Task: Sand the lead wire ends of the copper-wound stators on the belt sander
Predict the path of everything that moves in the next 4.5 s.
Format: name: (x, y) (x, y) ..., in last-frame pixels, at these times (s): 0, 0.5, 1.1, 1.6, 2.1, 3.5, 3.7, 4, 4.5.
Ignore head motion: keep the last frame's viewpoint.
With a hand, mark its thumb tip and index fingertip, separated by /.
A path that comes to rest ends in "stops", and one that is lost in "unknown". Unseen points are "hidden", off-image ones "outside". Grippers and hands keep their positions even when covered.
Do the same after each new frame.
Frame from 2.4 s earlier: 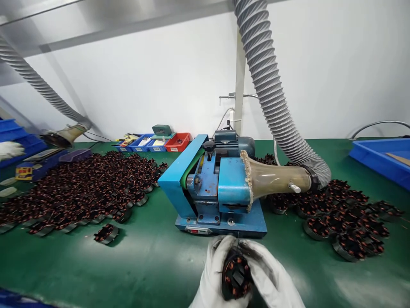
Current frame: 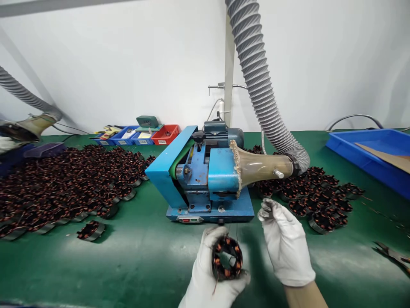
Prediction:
copper-wound stator: (227, 258) (223, 210) (223, 228) (224, 227) (215, 272) hidden hidden hidden hidden
left hand: (240, 271)/(226, 231) (228, 211)/(222, 200) (227, 231)/(222, 214) (229, 231)/(225, 213) (217, 271)/(215, 246) (84, 228)/(70, 230) (113, 233)/(111, 235) unknown
right hand: (271, 208)/(266, 207) (221, 204)/(222, 199) (220, 228)/(223, 216) (221, 222)/(224, 213) (266, 208)/(257, 210) unknown

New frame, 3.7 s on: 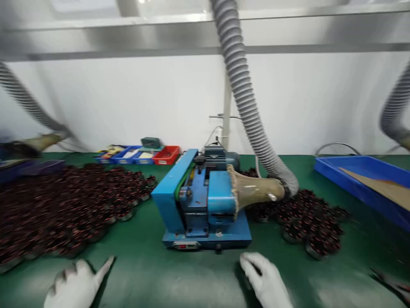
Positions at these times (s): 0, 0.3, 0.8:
right hand: (242, 254)/(239, 259) (260, 222)/(262, 213) outside/(259, 304)

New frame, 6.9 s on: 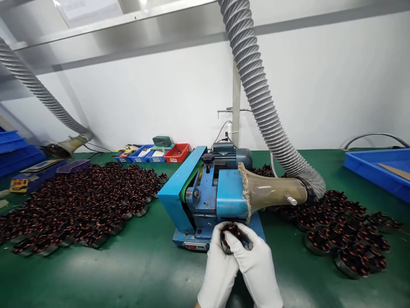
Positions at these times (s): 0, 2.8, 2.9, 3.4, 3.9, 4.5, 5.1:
copper-wound stator: hidden hidden (241, 283) (233, 234) (239, 279) (240, 305) (234, 262)
right hand: (228, 229)/(228, 225) (284, 249)/(280, 261) (278, 253)/(271, 249) (221, 228)/(228, 225) (236, 276)/(238, 254) (269, 261)/(260, 263) (226, 273)/(232, 244)

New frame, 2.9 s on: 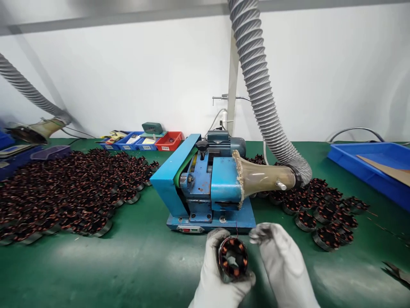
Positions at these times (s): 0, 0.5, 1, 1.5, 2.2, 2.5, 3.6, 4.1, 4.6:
copper-wound stator: (233, 258) (226, 216) (231, 254) (231, 275) (226, 241) (226, 221) (232, 274) (227, 275) (226, 247)
left hand: (243, 275)/(227, 237) (226, 218)/(219, 210) unknown
right hand: (267, 231)/(261, 228) (215, 211)/(221, 209) (228, 253)/(230, 234) (259, 237)/(250, 240) (218, 250)/(225, 226) (219, 220)/(221, 211) (261, 249)/(256, 259) (270, 248)/(265, 251) (274, 225)/(268, 220)

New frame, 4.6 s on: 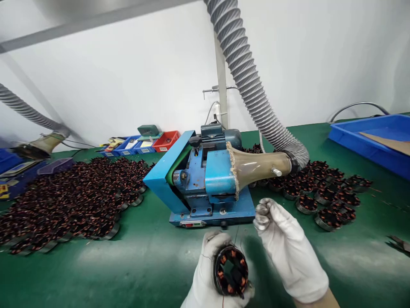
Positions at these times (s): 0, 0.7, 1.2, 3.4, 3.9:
copper-wound stator: (224, 238) (223, 213) (224, 228) hidden hidden
right hand: (265, 212)/(261, 208) (219, 207)/(221, 203) (220, 226)/(224, 214) (280, 208)/(282, 204) (267, 287)/(258, 260)

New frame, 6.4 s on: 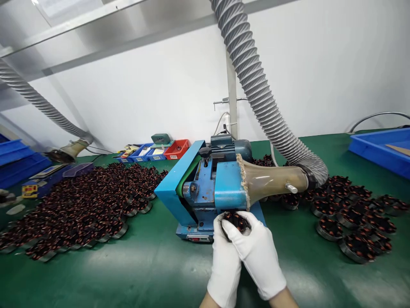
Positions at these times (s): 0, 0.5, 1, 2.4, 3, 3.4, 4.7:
copper-wound stator: (234, 225) (237, 238) (239, 247) outside (235, 229) (239, 251) (241, 306)
right hand: (225, 219)/(230, 215) (226, 234)/(234, 224) (228, 242)/(235, 229) (295, 234)/(287, 230) (226, 231)/(228, 218) (232, 255)/(236, 232) (296, 264)/(281, 261)

